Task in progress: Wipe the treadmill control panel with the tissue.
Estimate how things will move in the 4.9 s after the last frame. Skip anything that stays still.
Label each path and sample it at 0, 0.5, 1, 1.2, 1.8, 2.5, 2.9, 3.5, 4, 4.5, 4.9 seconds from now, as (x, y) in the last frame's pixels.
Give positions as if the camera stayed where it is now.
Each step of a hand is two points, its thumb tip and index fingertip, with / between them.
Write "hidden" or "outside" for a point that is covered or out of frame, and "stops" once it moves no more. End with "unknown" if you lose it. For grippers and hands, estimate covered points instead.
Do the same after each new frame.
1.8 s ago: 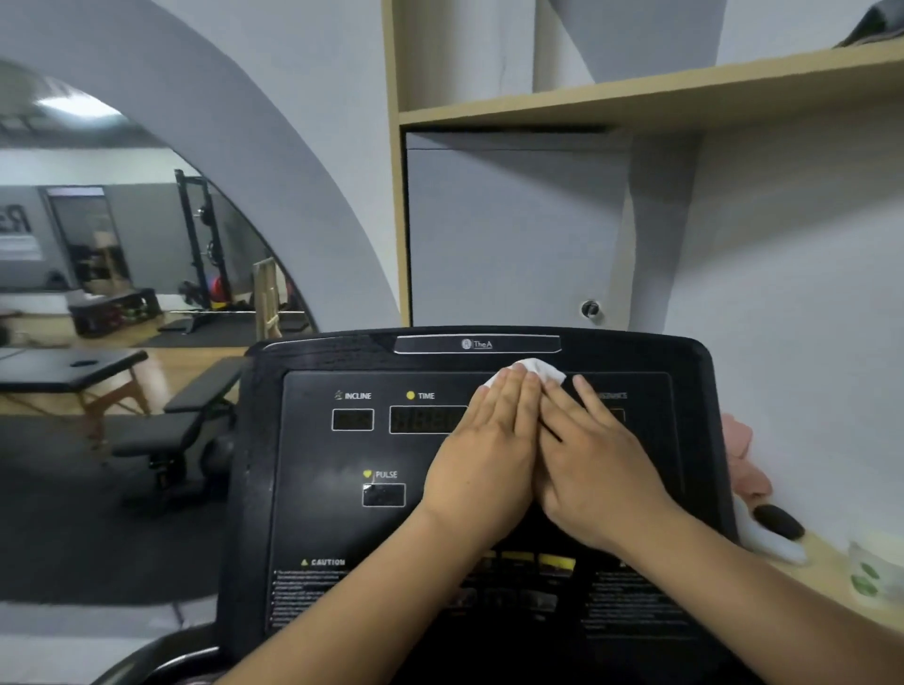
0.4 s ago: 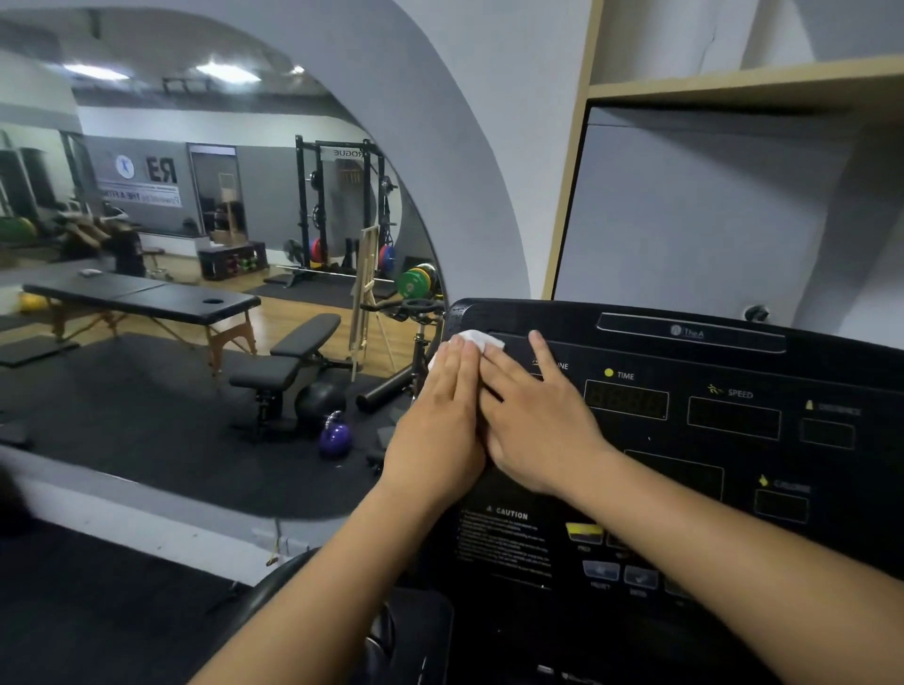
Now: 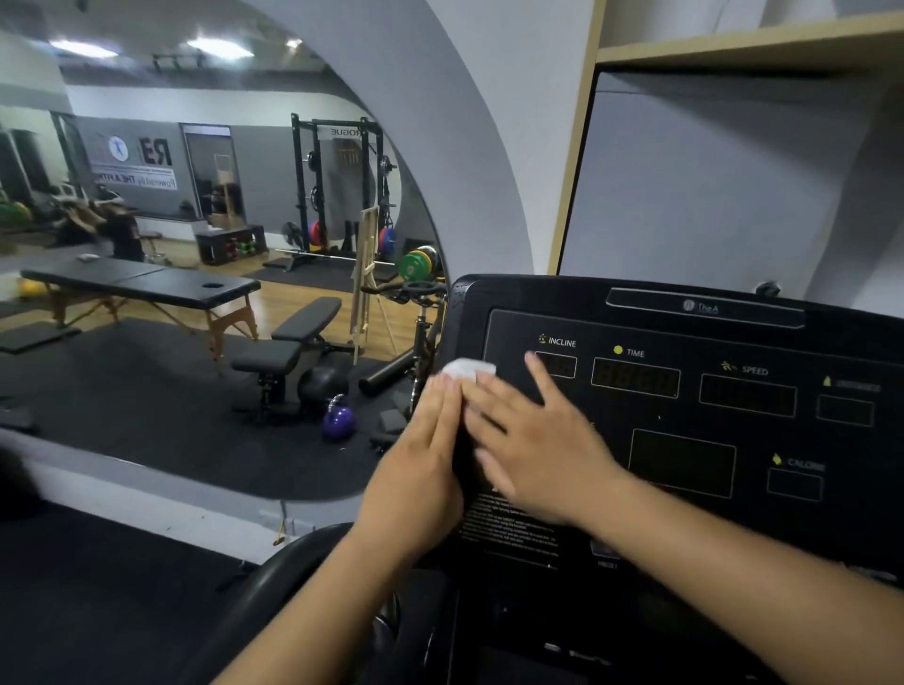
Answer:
white tissue: (466, 371) (496, 389) (549, 436) (584, 338) (673, 345) (753, 414) (840, 367) outside outside outside (863, 421)
left hand: (443, 458)/(454, 379) (482, 462)/(497, 394) (534, 537)/(546, 465) (577, 413)/(578, 344) (653, 408)/(667, 351) (755, 517)/(761, 442) (842, 453)/(846, 378) outside outside outside (867, 511)/(840, 431)
right hand: (483, 455)/(474, 405) (520, 462)/(513, 414) (571, 531)/(560, 471) (592, 415)/(584, 361) (688, 421)/(677, 361) (766, 537)/(752, 454) (851, 469)/(836, 397) outside outside outside (884, 529)/(843, 448)

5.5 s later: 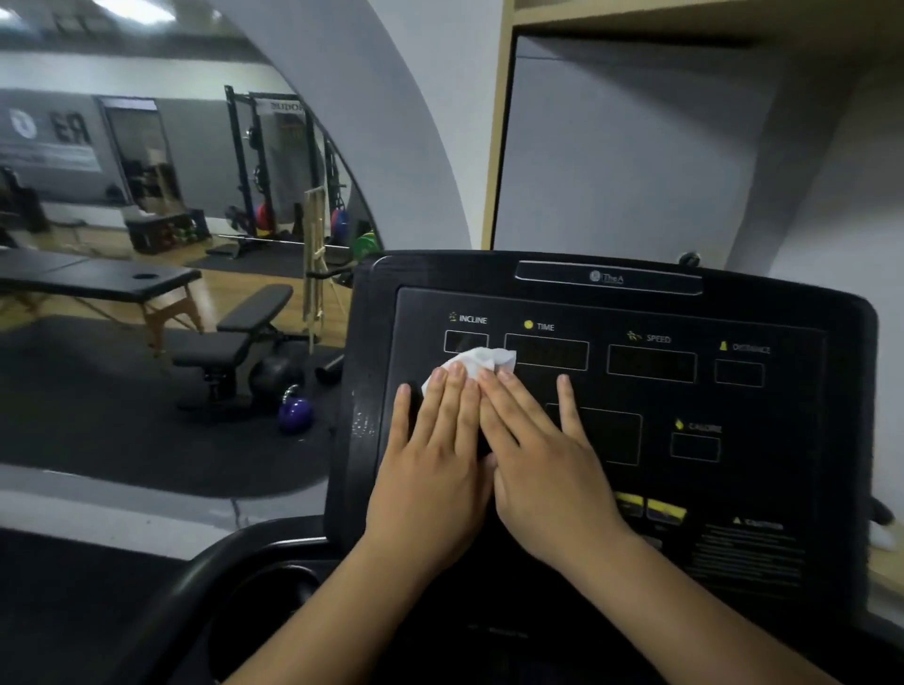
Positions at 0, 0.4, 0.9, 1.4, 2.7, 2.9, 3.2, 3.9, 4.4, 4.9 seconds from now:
white tissue: (476, 363) (389, 375) (380, 274) (379, 418) (388, 382) (406, 409) (421, 399) (491, 401) (547, 400) (593, 421)
left hand: (483, 446)/(461, 382) (392, 444)/(366, 389) (379, 339)/(375, 292) (368, 477)/(371, 445) (386, 448)/(382, 401) (414, 490)/(410, 434) (423, 468)/(419, 420) (510, 510)/(493, 434) (569, 518)/(556, 442) (588, 495)/(584, 473)
right hand: (493, 459)/(477, 390) (430, 446)/(417, 378) (416, 368)/(409, 319) (413, 402)/(392, 357) (417, 459)/(397, 394) (429, 495)/(415, 428) (441, 470)/(428, 412) (509, 489)/(489, 422) (577, 487)/(552, 422) (622, 513)/(606, 434)

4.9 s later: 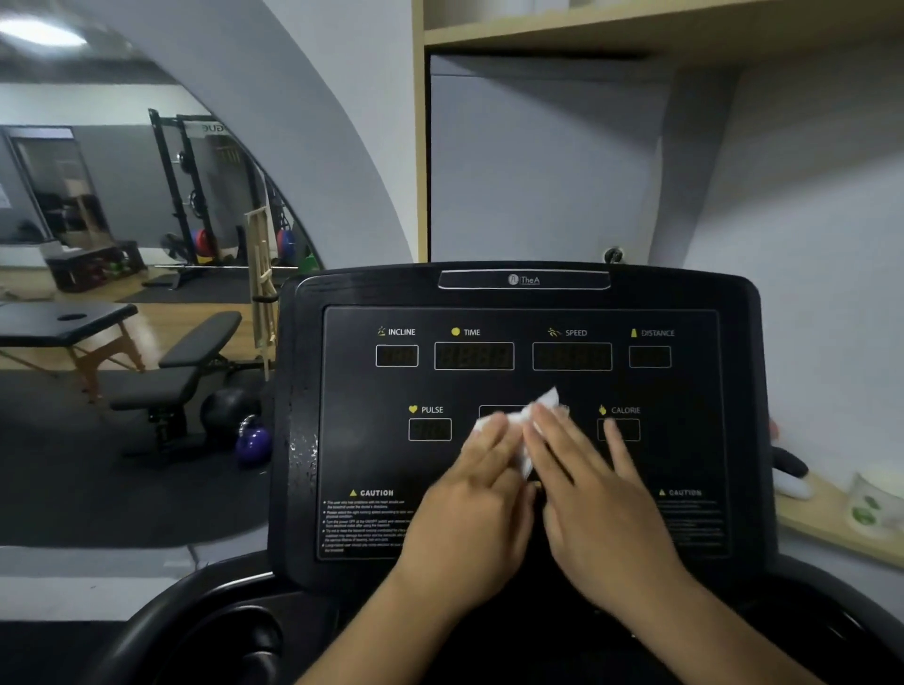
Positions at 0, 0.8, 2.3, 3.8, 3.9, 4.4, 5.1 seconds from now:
white tissue: (523, 417) (602, 392) (696, 421) (723, 444) (722, 436) (666, 433) (582, 468)
left hand: (522, 488)/(519, 468) (600, 455)/(611, 397) (708, 490)/(701, 424) (725, 532)/(726, 464) (720, 532)/(718, 462) (667, 515)/(662, 459) (576, 546)/(567, 483)
right hand: (557, 501)/(536, 428) (625, 472)/(619, 400) (712, 506)/(712, 430) (742, 517)/(727, 456) (736, 513)/(721, 453) (689, 516)/(677, 451) (610, 544)/(601, 476)

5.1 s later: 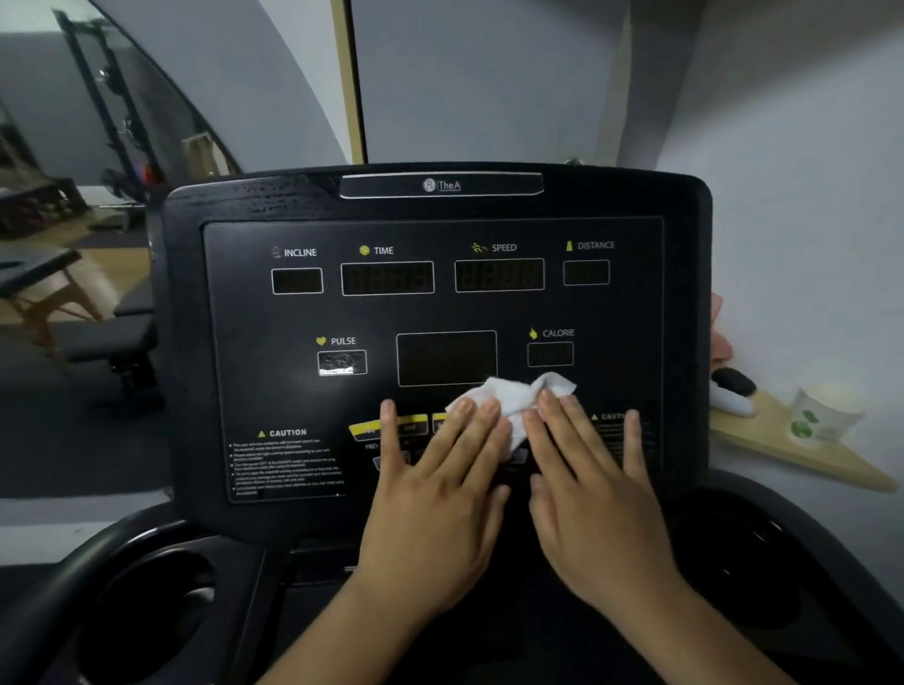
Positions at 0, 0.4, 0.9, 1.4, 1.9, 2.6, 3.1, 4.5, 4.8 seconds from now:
white tissue: (513, 397) (455, 409) (372, 398) (298, 402) (222, 397) (199, 406) (193, 385) (315, 428) (349, 441)
left hand: (500, 475)/(496, 412) (447, 489)/(444, 427) (367, 480)/(364, 418) (295, 476)/(290, 415) (235, 478)/(222, 415) (191, 509)/(200, 429) (189, 473)/(195, 405) (318, 503)/(326, 444) (345, 546)/(358, 465)
right hand: (537, 471)/(533, 404) (476, 493)/(475, 423) (392, 487)/(393, 416) (320, 487)/(319, 413) (251, 485)/(244, 413) (236, 508)/(225, 429) (232, 483)/(220, 403) (347, 533)/(350, 456) (378, 558)/(377, 473)

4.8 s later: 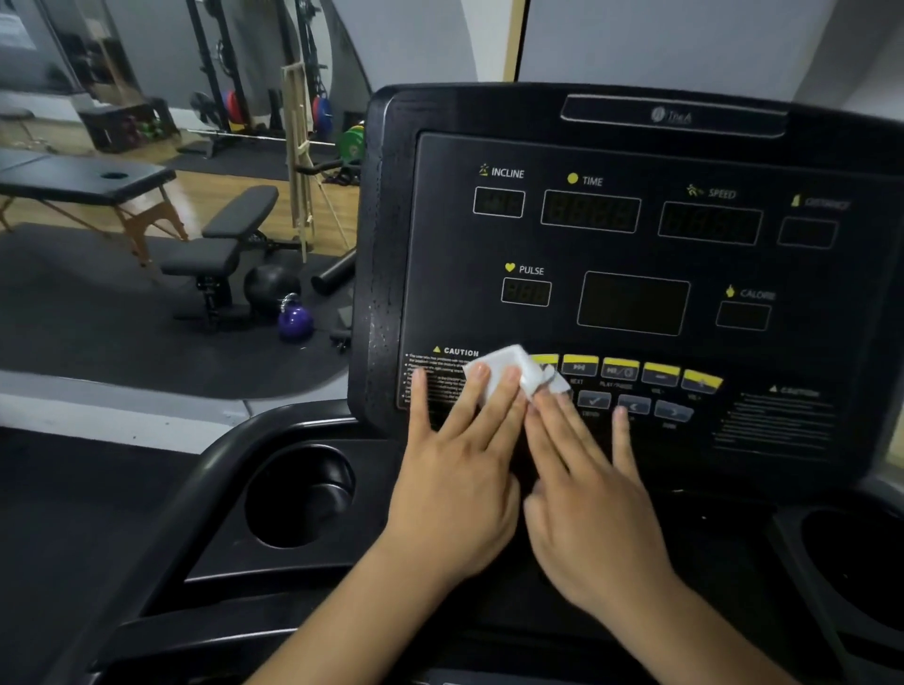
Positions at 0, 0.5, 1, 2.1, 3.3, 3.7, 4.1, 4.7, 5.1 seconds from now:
white tissue: (517, 370) (578, 389) (622, 391) (763, 407) (874, 436) (835, 484) (834, 449) (728, 453) (693, 441)
left hand: (515, 466)/(519, 395) (562, 488)/(573, 418) (620, 491)/(619, 419) (751, 509)/(749, 433) (858, 522)/(852, 452) (831, 572)/(811, 506) (830, 548)/(813, 477) (716, 545)/(704, 484) (700, 523)/(678, 465)
right hand: (542, 483)/(537, 406) (596, 501)/(591, 422) (637, 505)/(632, 429) (772, 498)/(770, 439) (854, 513)/(858, 447) (824, 555)/(834, 498) (829, 513)/(837, 454) (748, 552)/(740, 474) (728, 528)/(709, 472)

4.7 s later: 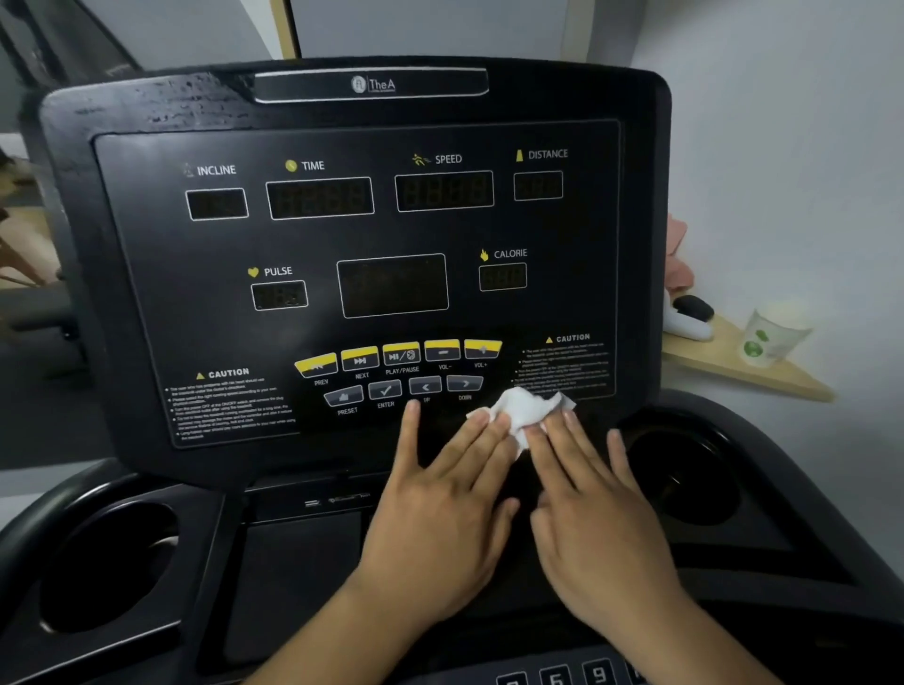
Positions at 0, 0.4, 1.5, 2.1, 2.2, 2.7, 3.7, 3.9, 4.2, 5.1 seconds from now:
white tissue: (523, 410) (486, 407) (483, 399) (452, 434) (436, 395) (394, 359) (236, 446) (184, 450) (316, 444) (620, 402)
left hand: (513, 502)/(508, 444) (492, 487)/(481, 432) (482, 476)/(470, 427) (450, 509)/(434, 454) (433, 485)/(414, 429) (390, 443)/(371, 390) (216, 522)/(215, 460) (180, 521)/(187, 475) (301, 514)/(309, 465) (604, 462)/(602, 406)
right hand: (543, 500)/(541, 425) (514, 485)/(509, 432) (506, 457)/(506, 414) (464, 481)/(474, 439) (456, 451)/(467, 406) (417, 424)/(428, 375) (248, 515)/(262, 447) (204, 530)/(228, 462) (321, 518)/(335, 468) (629, 477)/(621, 428)

